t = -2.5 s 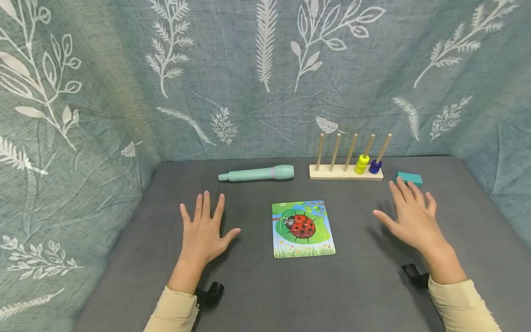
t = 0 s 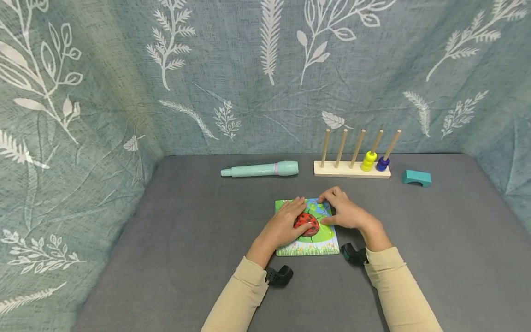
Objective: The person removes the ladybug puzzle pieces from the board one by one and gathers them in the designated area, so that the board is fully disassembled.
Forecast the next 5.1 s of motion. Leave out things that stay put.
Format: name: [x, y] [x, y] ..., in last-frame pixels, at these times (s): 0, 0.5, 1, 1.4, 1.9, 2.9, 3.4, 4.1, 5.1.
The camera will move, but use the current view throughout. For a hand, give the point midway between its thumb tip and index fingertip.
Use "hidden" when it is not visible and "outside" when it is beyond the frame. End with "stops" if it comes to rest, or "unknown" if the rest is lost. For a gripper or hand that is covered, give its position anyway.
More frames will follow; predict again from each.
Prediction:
blue and green corner puzzle piece: [320, 207] [320, 207] [320, 208] [321, 207] [322, 204] [383, 199] [412, 203] stops
right hand: [307, 210] [308, 209] [308, 207] [309, 206] [313, 202] [370, 197] [398, 200] [402, 201] [400, 195]

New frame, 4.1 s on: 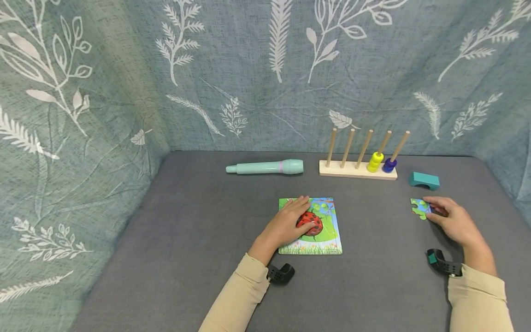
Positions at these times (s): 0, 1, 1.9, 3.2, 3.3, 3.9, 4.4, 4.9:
right hand: [409, 204] [407, 198] [341, 200] [300, 207] stops

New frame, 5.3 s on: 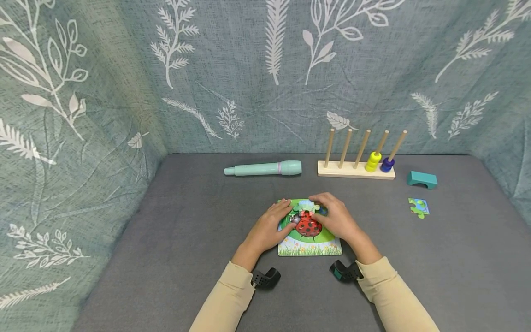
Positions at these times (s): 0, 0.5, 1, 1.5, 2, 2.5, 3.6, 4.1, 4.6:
blue, green and red edge puzzle piece: [307, 207] [314, 203] [336, 200] [365, 202] [381, 202] stops
right hand: [298, 205] [305, 201] [328, 198] [355, 200] [371, 200] [373, 200] [373, 199] [362, 199] [336, 203]

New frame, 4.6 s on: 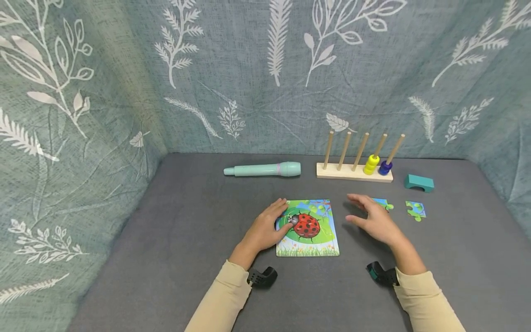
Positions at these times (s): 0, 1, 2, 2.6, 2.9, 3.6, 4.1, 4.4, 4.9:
green corner puzzle piece with ladybug eyes: hidden [286, 210] [287, 209] [286, 209] [286, 209] [288, 207] [291, 205] [304, 202] [337, 199]
right hand: [334, 204] [280, 210] [280, 208] [278, 208] [278, 209] [280, 206] [283, 203] [295, 201] [328, 197]

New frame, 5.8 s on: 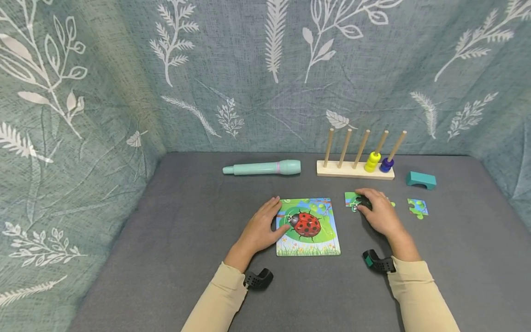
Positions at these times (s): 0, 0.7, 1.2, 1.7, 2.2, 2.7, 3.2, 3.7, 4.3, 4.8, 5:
right hand: [344, 197] [344, 196] [333, 197] [317, 211] [314, 219] stops

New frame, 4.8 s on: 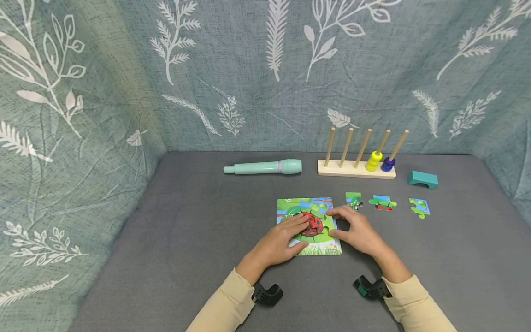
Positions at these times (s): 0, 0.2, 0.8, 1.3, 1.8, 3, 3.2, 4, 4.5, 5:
red and light green puzzle piece: [324, 222] [324, 221] [349, 218] [384, 220] [416, 223] [424, 229] stops
right hand: [314, 221] [316, 219] [339, 216] [373, 218] [404, 220] [411, 225] [412, 223] [407, 216] [373, 215] [333, 214]

